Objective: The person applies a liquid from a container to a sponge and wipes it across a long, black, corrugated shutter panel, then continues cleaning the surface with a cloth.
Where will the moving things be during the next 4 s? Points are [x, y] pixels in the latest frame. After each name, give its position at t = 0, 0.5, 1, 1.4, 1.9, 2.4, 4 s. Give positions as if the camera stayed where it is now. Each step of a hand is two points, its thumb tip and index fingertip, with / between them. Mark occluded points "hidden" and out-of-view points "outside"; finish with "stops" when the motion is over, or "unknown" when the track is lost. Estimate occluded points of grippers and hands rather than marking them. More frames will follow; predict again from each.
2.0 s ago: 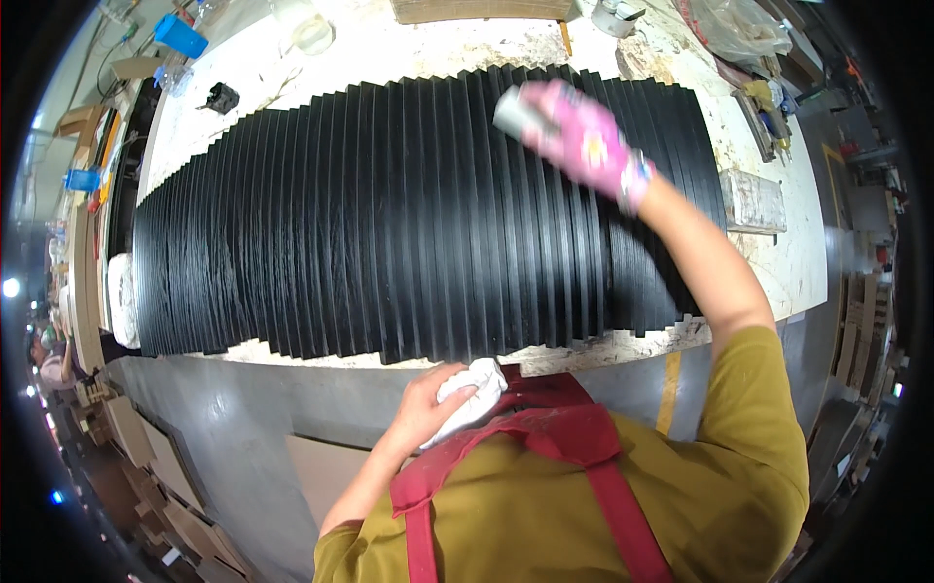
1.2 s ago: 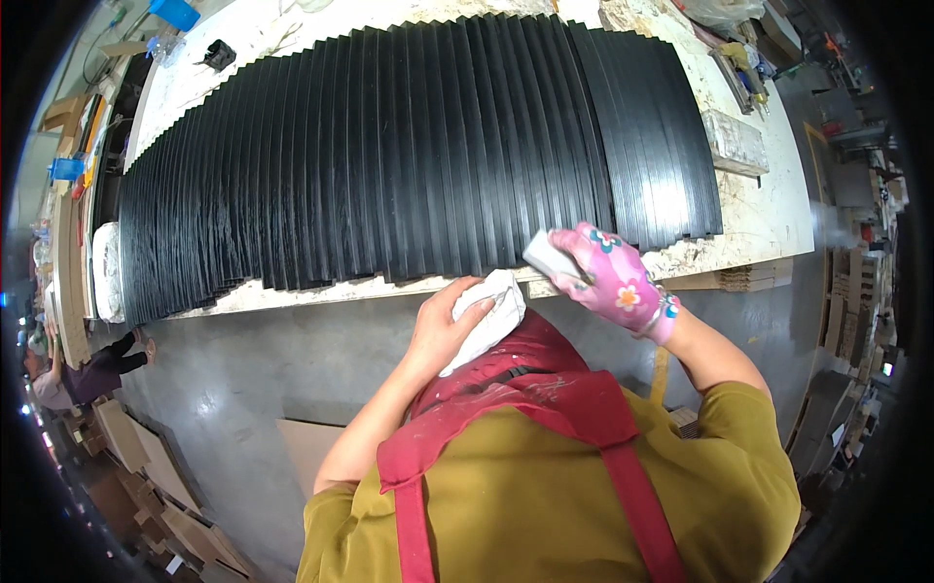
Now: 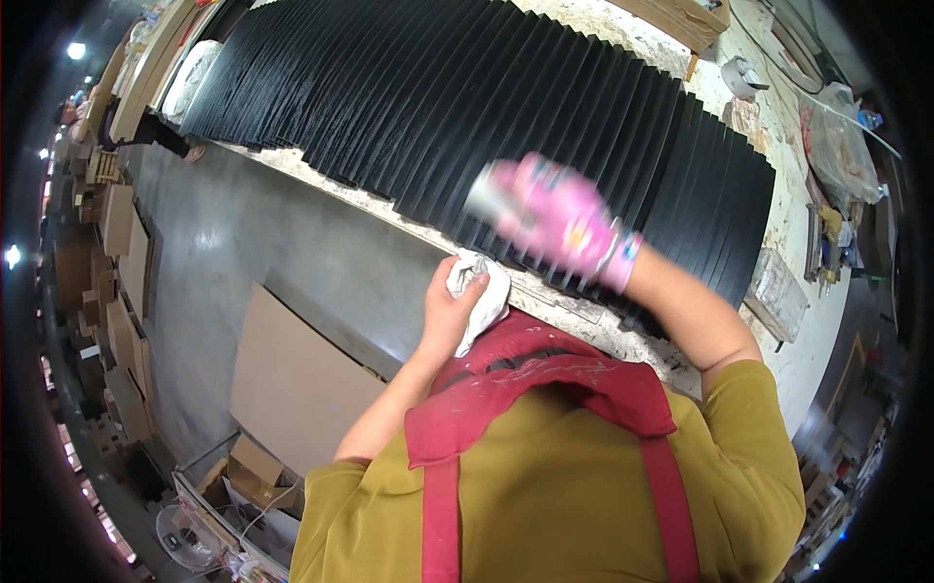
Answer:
grey-white sponge block: [492, 198] [485, 131] [408, 236] [429, 185] [420, 210] [476, 98] [574, 78]
white cloth: [480, 294] [443, 274] [437, 281] [439, 276] [447, 280] [457, 289] [461, 305]
left hand: [485, 277]/[475, 263] [435, 258]/[425, 246] [419, 254]/[420, 248] [418, 257]/[422, 251] [428, 262]/[429, 255] [441, 273]/[437, 263] [446, 272]/[440, 267]
right hand: [501, 224]/[501, 177] [489, 145]/[491, 112] [425, 253]/[415, 219] [458, 199]/[427, 168] [446, 196]/[410, 199] [486, 91]/[475, 84] [576, 92]/[573, 87]

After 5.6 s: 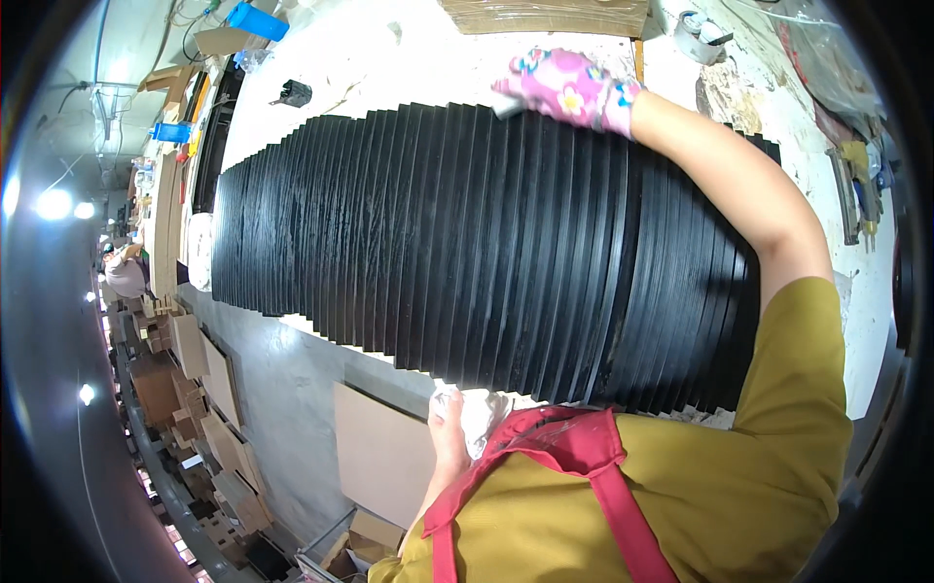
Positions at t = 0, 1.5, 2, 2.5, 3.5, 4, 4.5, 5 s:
grey-white sponge block: [509, 103] [621, 255] [600, 385] [627, 280] [603, 133] [595, 196] [552, 300] [555, 203]
white cloth: [474, 415] [546, 435] [588, 441] [584, 439] [590, 439] [585, 440] [584, 436] [553, 434]
left hand: [454, 391]/[453, 386] [555, 433]/[575, 408] [594, 431]/[600, 409] [589, 430]/[599, 408] [595, 432]/[611, 406] [593, 430]/[613, 403] [593, 426]/[610, 394] [559, 429]/[574, 400]
right hand: [506, 91]/[509, 84] [619, 275]/[619, 233] [614, 378]/[605, 344] [635, 304]/[631, 251] [604, 164]/[606, 126] [588, 232]/[590, 194] [569, 319]/[569, 295] [569, 224]/[579, 200]

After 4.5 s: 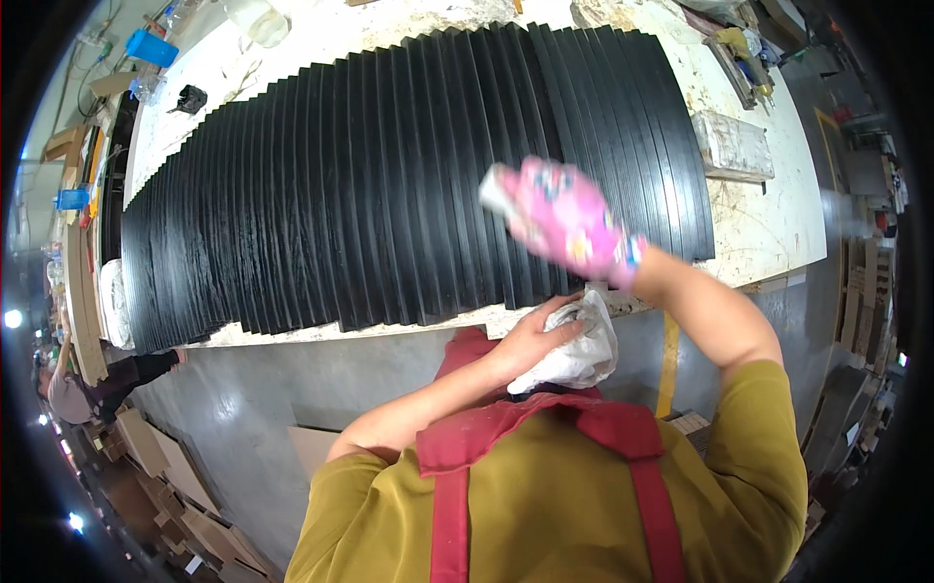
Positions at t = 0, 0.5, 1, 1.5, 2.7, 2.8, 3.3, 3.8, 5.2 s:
grey-white sponge block: [499, 194] [477, 107] [520, 247] [658, 42] [585, 54] [582, 62] [594, 163] [625, 37] [657, 51]
white cloth: [578, 345] [545, 355] [542, 358] [615, 356] [610, 353] [610, 351] [615, 344] [627, 347] [659, 333]
left hand: [584, 327]/[585, 295] [550, 343]/[551, 313] [549, 351]/[555, 317] [625, 354]/[632, 306] [621, 347]/[627, 305] [622, 344]/[625, 303] [623, 335]/[618, 294] [636, 343]/[633, 304] [660, 341]/[668, 291]
right hand: [522, 208]/[515, 182] [494, 123]/[498, 99] [534, 241]/[525, 205] [653, 45]/[664, 37] [588, 79]/[585, 49] [588, 84]/[587, 59] [614, 176]/[610, 147] [623, 42]/[628, 30] [657, 63]/[661, 48]

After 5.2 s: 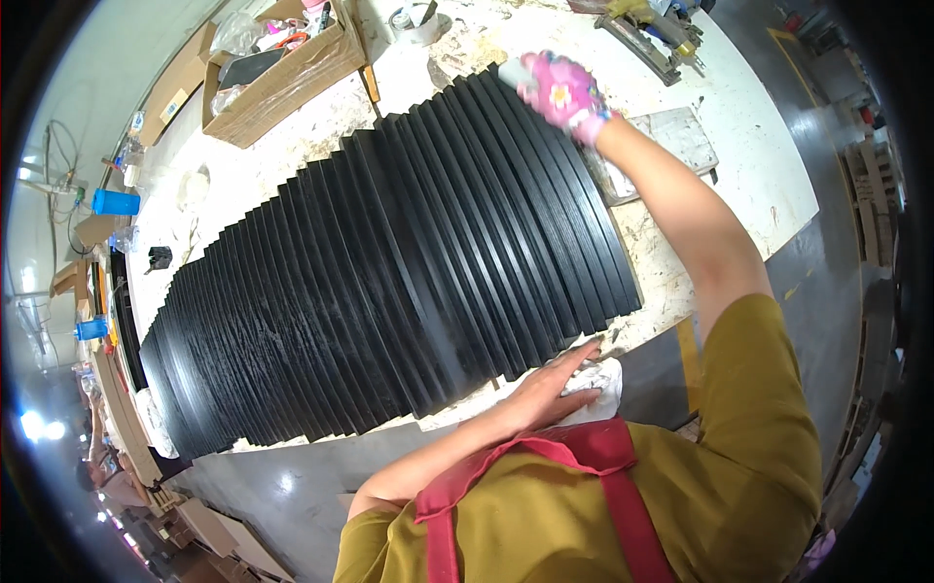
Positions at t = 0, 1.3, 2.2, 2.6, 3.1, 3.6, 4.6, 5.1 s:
grey-white sponge block: [515, 74] [522, 261] [509, 114] [523, 66] [567, 169] [618, 247] [485, 157] [533, 301]
white cloth: [591, 391] [614, 377] [616, 376] [622, 375] [619, 377] [621, 379] [548, 401] [488, 445]
left hand: [593, 400]/[596, 343] [622, 375]/[617, 317] [621, 379]/[616, 318] [625, 376]/[620, 319] [624, 376]/[619, 316] [626, 374]/[617, 311] [546, 410]/[539, 376] [483, 438]/[481, 426]
right hand: [519, 90]/[521, 67] [539, 251]/[529, 233] [528, 117]/[521, 97] [523, 69]/[517, 65] [582, 187]/[572, 160] [629, 274]/[626, 239] [512, 174]/[511, 148] [555, 303]/[546, 283]

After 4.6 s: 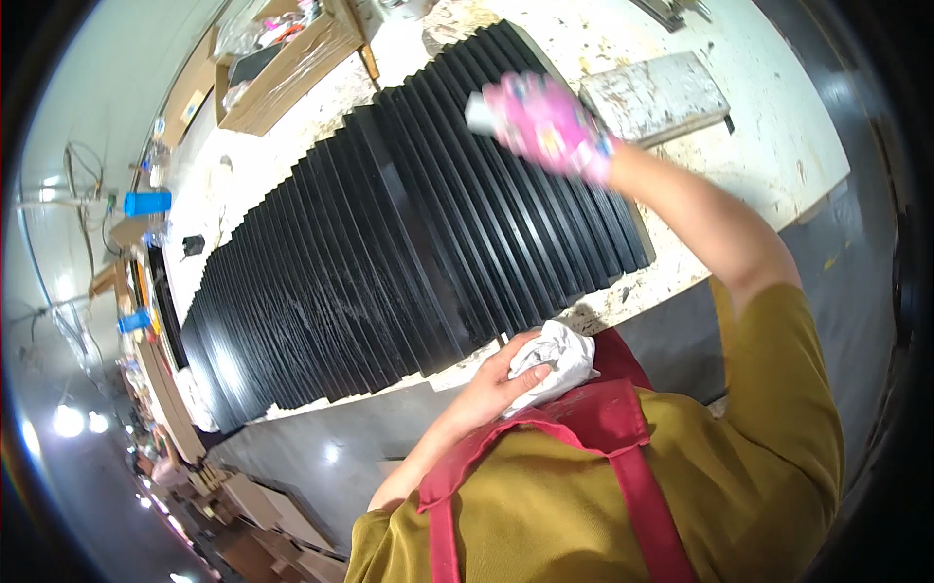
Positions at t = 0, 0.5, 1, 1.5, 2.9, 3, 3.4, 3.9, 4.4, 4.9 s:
grey-white sponge block: [483, 115] [538, 257] [501, 178] [503, 272] [447, 153] [462, 193] [511, 248] [436, 193] [455, 295] [399, 182]
white cloth: [555, 361] [495, 405] [525, 376] [532, 367] [542, 352] [543, 352] [496, 392] [454, 400] [474, 397] [522, 389]
long black slat: [404, 226] [404, 226] [404, 226] [404, 226] [404, 226] [404, 226] [404, 226] [404, 226] [417, 257] [423, 254]
left hand: [551, 370]/[548, 336] [489, 397]/[490, 385] [524, 365]/[506, 347] [531, 357]/[508, 339] [532, 339]/[517, 340] [531, 341]/[518, 340] [492, 386]/[486, 365] [443, 399]/[438, 380] [469, 388]/[466, 370] [516, 377]/[511, 375]
right hand: [512, 130]/[509, 105] [560, 259]/[551, 238] [527, 191]/[502, 155] [514, 261]/[493, 240] [447, 166]/[432, 129] [465, 205]/[454, 170] [513, 265]/[499, 217] [434, 201]/[423, 151] [462, 292]/[429, 261] [400, 192]/[390, 151]

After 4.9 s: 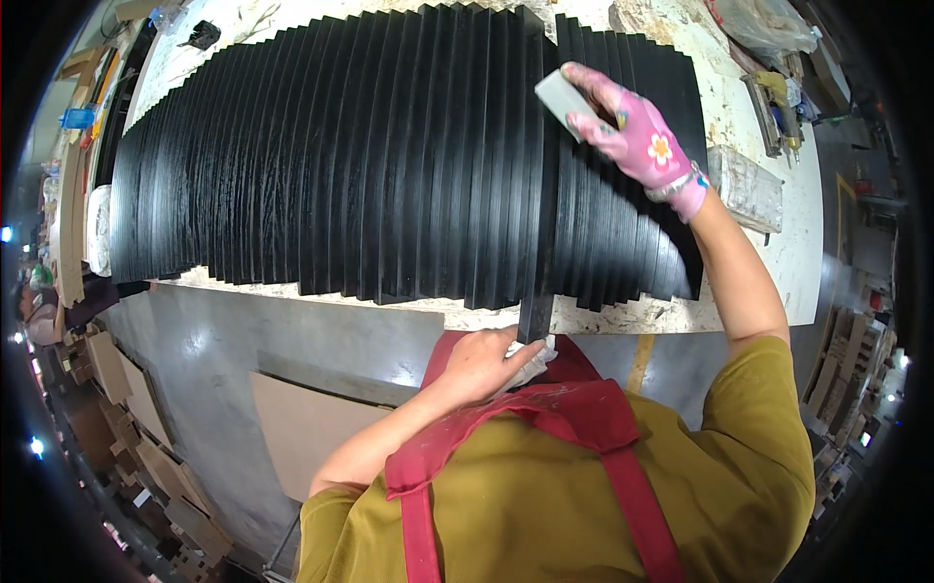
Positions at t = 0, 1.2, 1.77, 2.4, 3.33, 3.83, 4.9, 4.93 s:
grey-white sponge block: [566, 103] [532, 173] [455, 161] [476, 161] [472, 253] [501, 13] [514, 41] [503, 46]
white cloth: [528, 361] [537, 344] [515, 343] [508, 337] [504, 332] [503, 334] [423, 333] [409, 330]
long black slat: [543, 182] [529, 154] [554, 163] stops
left hand: [536, 348]/[515, 343] [537, 317]/[516, 330] [500, 318]/[494, 321] [495, 311]/[481, 314] [495, 309]/[479, 307] [494, 312]/[479, 308] [413, 345]/[405, 309] [397, 342]/[392, 307]
right hand: [573, 114]/[569, 72] [547, 160]/[544, 153] [485, 179]/[470, 138] [503, 165]/[471, 132] [496, 233]/[465, 235] [498, 13]/[494, 19] [505, 50]/[516, 23] [487, 66]/[498, 37]

